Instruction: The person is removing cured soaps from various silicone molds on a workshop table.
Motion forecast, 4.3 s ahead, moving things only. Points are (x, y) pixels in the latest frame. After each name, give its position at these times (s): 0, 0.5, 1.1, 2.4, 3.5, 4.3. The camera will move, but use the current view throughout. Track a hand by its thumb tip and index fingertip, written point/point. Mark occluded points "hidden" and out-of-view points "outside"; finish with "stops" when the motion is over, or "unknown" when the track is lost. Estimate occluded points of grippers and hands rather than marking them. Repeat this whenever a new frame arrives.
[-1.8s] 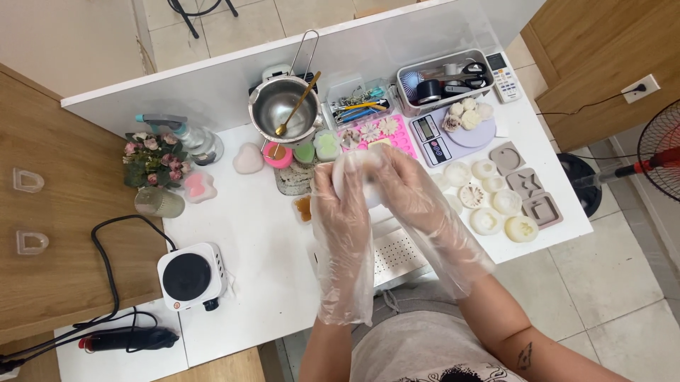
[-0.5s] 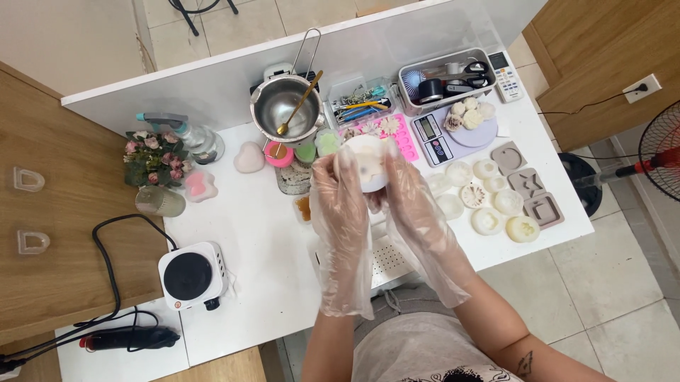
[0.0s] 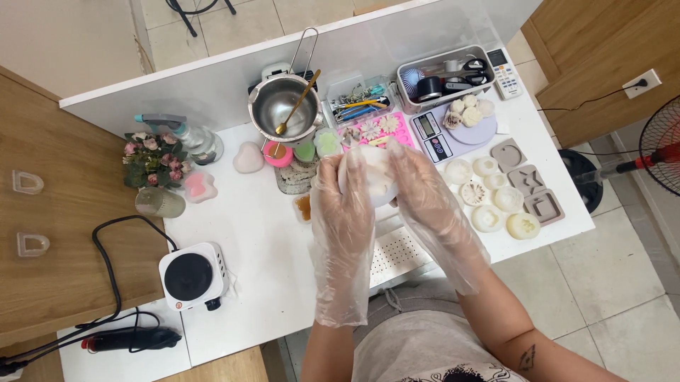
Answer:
round white silicone flower mold: (369, 176) (374, 191) (362, 168) (367, 186) (380, 186) (376, 189)
cream and mauve flower soap: (374, 183) (378, 198) (363, 170) (368, 190) (378, 189) (371, 194)
left hand: (352, 156)/(356, 164) (369, 154)/(370, 176) (337, 144)/(350, 159) (341, 174)/(350, 167) (349, 180)/(358, 174) (338, 170)/(368, 176)
right hand: (392, 149)/(379, 172) (381, 156)/(367, 161) (404, 143)/(382, 145) (390, 178)/(375, 149) (398, 170)/(390, 155) (398, 181)/(389, 162)

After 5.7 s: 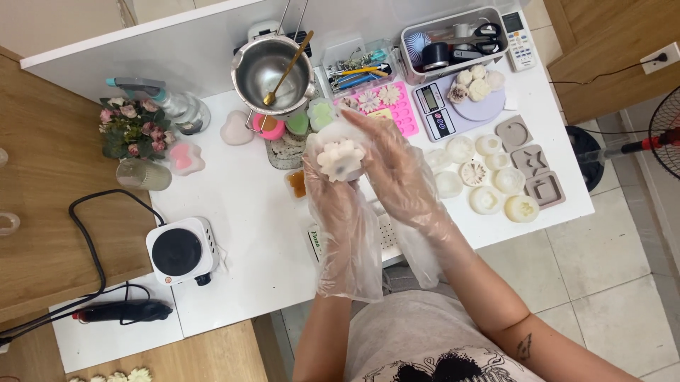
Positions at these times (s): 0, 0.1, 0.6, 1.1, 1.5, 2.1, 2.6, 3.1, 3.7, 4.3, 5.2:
round white silicone flower mold: (340, 149) (344, 144) (341, 150) (346, 163) (360, 180) (375, 189) (376, 186) (387, 180) (388, 187) (454, 212) (503, 213)
cream and mauve flower soap: (341, 160) (345, 156) (359, 158) (409, 157) (439, 172) (473, 169) (481, 118) (464, 113) (464, 104) stops
left hand: (325, 158)/(322, 140) (332, 156)/(319, 133) (323, 150)/(328, 136) (324, 156)/(330, 150) (341, 172)/(346, 164) (366, 179)/(345, 181) (366, 173)/(353, 177) (377, 165)/(369, 172) (382, 170)/(370, 183) (454, 201)/(441, 200) (456, 212)/(439, 216)
right hand: (363, 150)/(355, 111) (365, 148)/(358, 107) (360, 191)/(356, 136) (401, 184)/(408, 138) (464, 186)/(442, 131) (464, 182)/(471, 152) (469, 119)/(492, 105) (455, 117)/(482, 101) (460, 112)/(490, 96) (469, 216)/(456, 199) (507, 218)/(511, 220)

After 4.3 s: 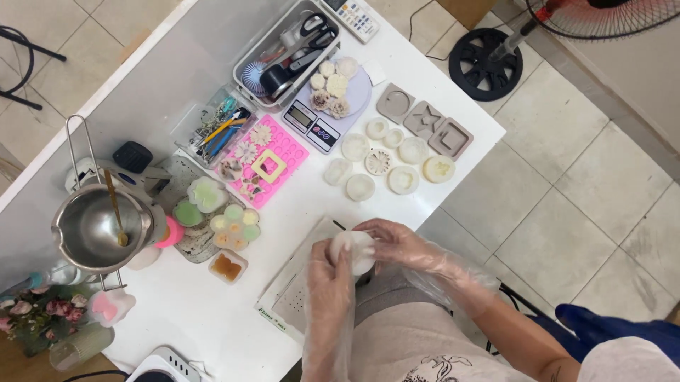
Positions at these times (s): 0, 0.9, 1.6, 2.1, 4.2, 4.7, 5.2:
round white silicone flower mold: (353, 253) (423, 193) (423, 192) (424, 198) stops
butterfly silicone mold with pink soap: (109, 307) (109, 307) (109, 307) (109, 307) (103, 304) (178, 292) (179, 291)
left hand: (343, 247)/(337, 243) (346, 262)/(344, 258) (335, 271)/(337, 265) (348, 312)/(357, 292) (124, 295)/(89, 309) (201, 283)/(167, 290) (203, 287)/(172, 291)
right hand: (367, 250)/(355, 229) (429, 196)/(435, 193) (426, 191)/(437, 197) (293, 206)/(312, 161) unknown

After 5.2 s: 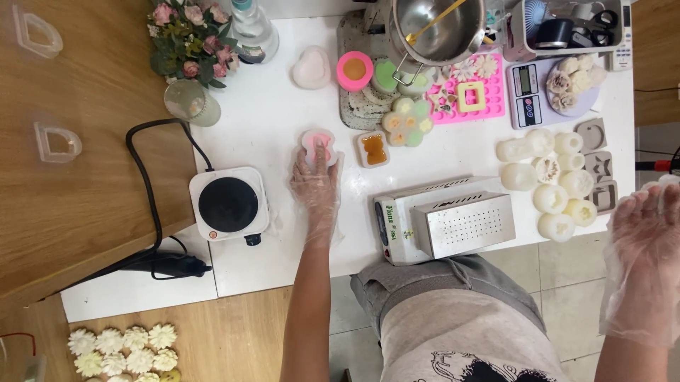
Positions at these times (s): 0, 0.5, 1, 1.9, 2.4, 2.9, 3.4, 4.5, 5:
butterfly silicone mold with pink soap: (319, 146) (318, 147) (450, 201) (594, 284) (561, 359) (563, 310) (548, 214) (560, 227) (551, 225)
left hand: (339, 161)/(320, 141) (341, 149)/(296, 132) (462, 211)/(414, 177) (574, 234)/(508, 198) (596, 260)/(592, 249) (507, 227)/(459, 183) (557, 220)/(523, 190) (554, 218)/(536, 188) (535, 209)/(528, 198)
right hand: outside outside/(664, 203) (521, 213)/(508, 171) (617, 270)/(556, 239) (567, 361)/(512, 329) (574, 322)/(527, 289) (560, 228)/(571, 183) (590, 209)/(564, 187) (594, 207)/(555, 189)

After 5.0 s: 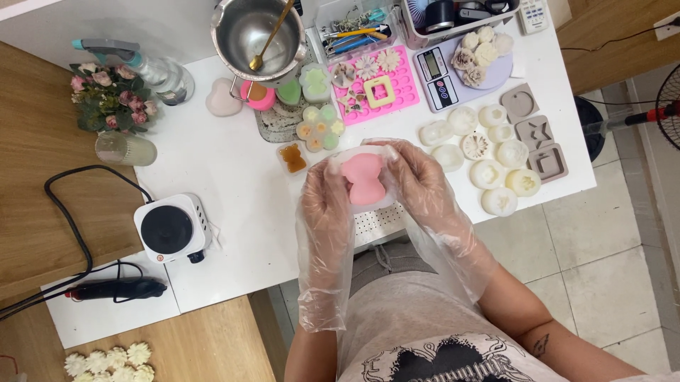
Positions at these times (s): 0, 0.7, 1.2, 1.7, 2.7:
butterfly silicone mold with pink soap: (362, 178) (363, 185) (348, 157) (367, 178) (361, 191)
left hand: (330, 167)/(344, 160) (344, 159)/(351, 157) (332, 172)/(318, 155) (341, 160)/(353, 164) (319, 169)/(348, 177)
right hand: (389, 155)/(368, 147) (377, 151)/(371, 160) (371, 157)/(373, 147) (378, 154)/(375, 155) (397, 155)/(393, 183)

